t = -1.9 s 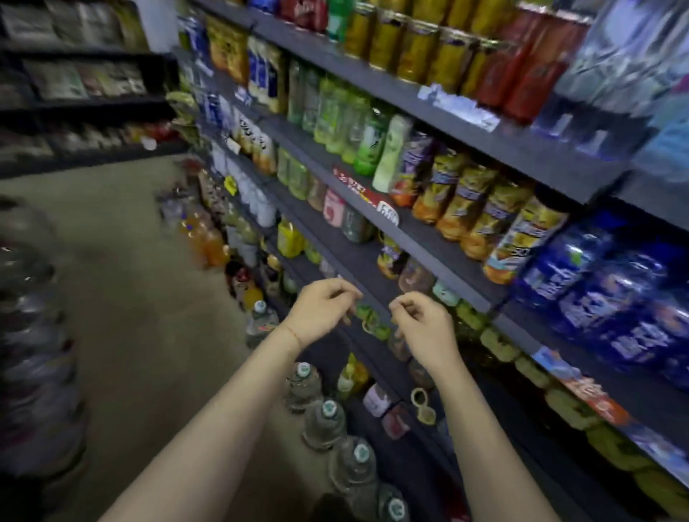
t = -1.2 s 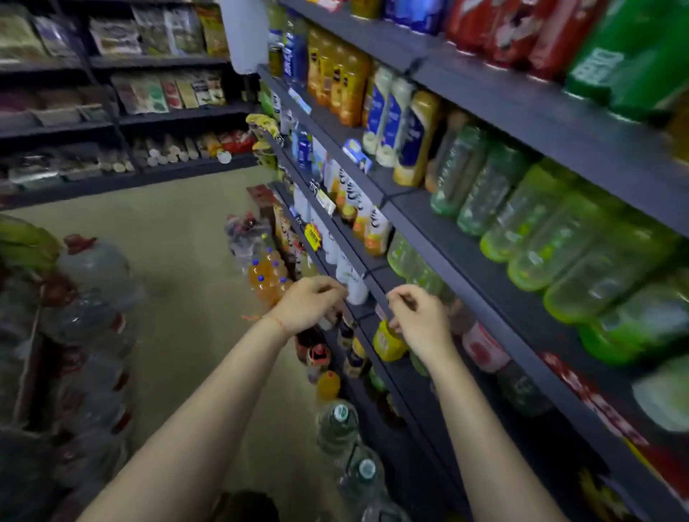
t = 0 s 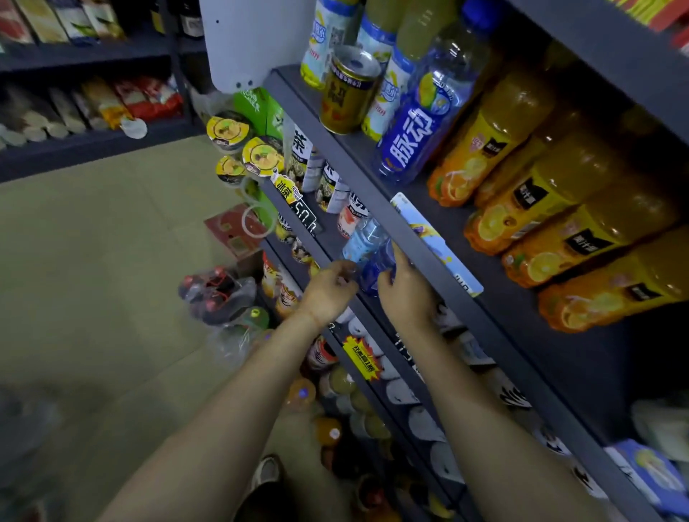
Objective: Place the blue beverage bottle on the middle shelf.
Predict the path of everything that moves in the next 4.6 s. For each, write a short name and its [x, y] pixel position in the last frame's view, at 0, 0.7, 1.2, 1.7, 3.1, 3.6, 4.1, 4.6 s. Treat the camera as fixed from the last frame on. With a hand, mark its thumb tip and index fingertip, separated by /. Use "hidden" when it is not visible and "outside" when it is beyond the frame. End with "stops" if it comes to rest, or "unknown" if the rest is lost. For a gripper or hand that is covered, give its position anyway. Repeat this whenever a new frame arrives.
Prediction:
blue beverage bottle: [376, 269] [359, 354] outside outside hidden hidden hidden hidden
left hand: [352, 283]/[354, 264] [385, 343]/[377, 330] outside unknown
right hand: [389, 268]/[398, 237] [390, 322]/[379, 302] outside unknown

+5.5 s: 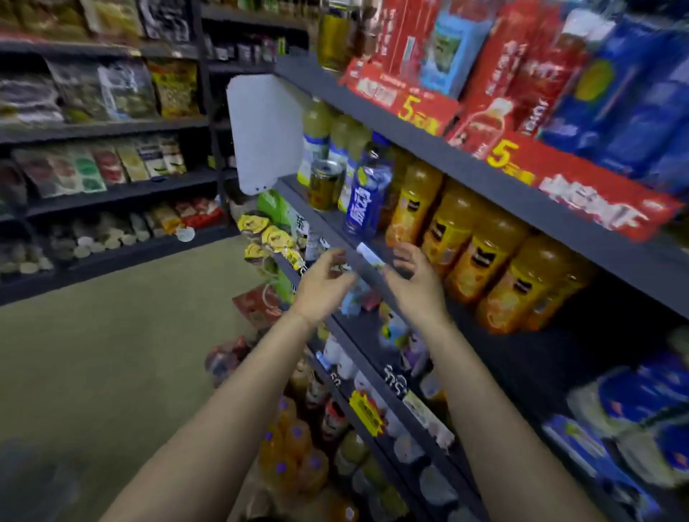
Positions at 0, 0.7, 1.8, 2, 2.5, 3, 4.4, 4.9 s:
blue beverage bottle: [368, 188] [347, 180] outside outside hidden hidden hidden hidden
left hand: [355, 270]/[347, 248] [359, 210]/[343, 183] outside outside unknown
right hand: [383, 266]/[390, 245] [369, 215]/[369, 178] outside outside unknown

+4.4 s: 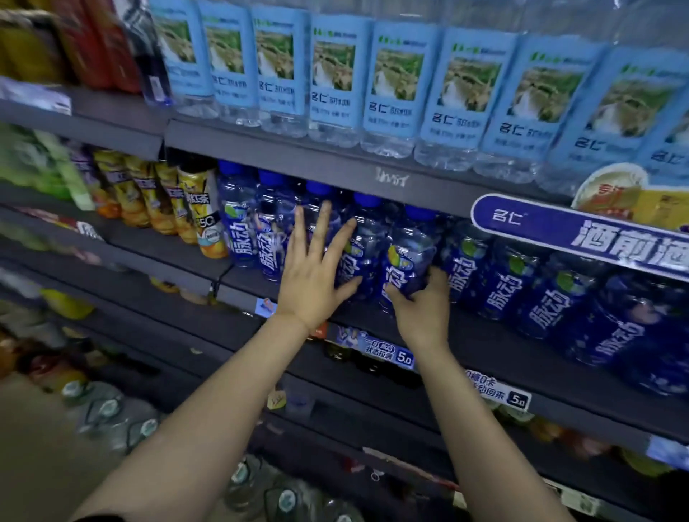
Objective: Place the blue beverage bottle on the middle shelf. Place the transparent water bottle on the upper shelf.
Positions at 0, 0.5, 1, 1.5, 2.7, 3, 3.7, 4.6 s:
blue beverage bottle: [407, 259] [420, 267] stops
left hand: [357, 276]/[345, 220] [286, 292]/[294, 293] outside outside outside outside outside outside
right hand: [387, 286]/[418, 268] [376, 307]/[380, 297] outside outside outside outside outside outside

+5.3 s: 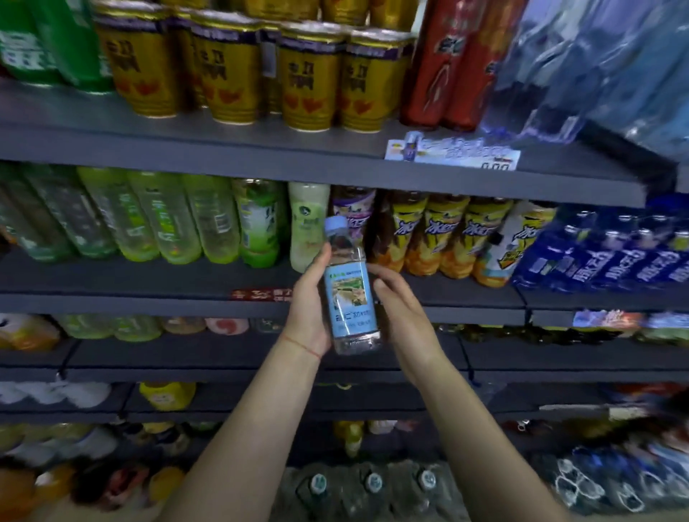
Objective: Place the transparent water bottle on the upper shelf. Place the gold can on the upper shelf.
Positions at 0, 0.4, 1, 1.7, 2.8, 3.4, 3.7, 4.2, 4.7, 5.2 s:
clear water bottle with light blue label: [350, 286] [481, 292] outside outside outside hidden hidden hidden hidden hidden
left hand: [335, 249]/[364, 263] [504, 262]/[490, 260] outside outside outside outside outside outside outside outside
right hand: [375, 281]/[363, 268] [507, 306]/[503, 280] outside outside outside outside outside outside outside outside

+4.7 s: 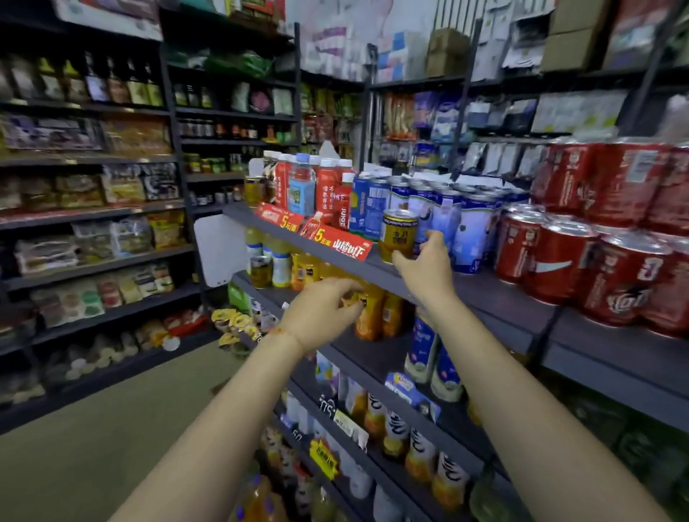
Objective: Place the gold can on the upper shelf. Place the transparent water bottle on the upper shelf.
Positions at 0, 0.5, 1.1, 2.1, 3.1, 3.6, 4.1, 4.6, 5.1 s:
gold can: [398, 236] [399, 231] outside hidden hidden hidden hidden hidden hidden
clear water bottle with light blue label: [301, 187] [301, 187] [301, 187] [301, 187] [301, 187] [301, 187] [301, 187] [300, 180] [245, 165]
left hand: [360, 300]/[364, 286] [369, 299]/[369, 256] outside unknown
right hand: [391, 253]/[416, 242] [377, 233]/[408, 228] outside unknown

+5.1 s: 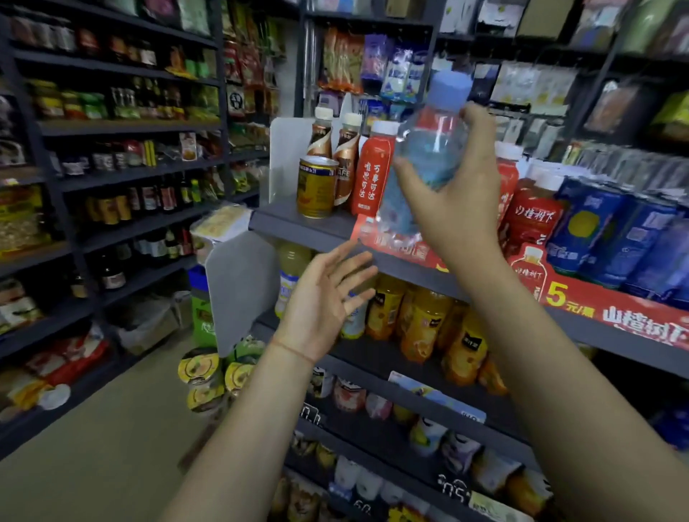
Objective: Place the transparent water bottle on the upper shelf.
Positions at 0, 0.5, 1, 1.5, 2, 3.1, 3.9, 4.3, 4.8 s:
clear water bottle with light blue label: [424, 159] [455, 488] outside outside hidden hidden hidden hidden hidden
left hand: [335, 253]/[357, 244] [476, 454]/[474, 460] outside outside unknown
right hand: [403, 155]/[449, 111] [501, 427]/[476, 436] outside outside unknown

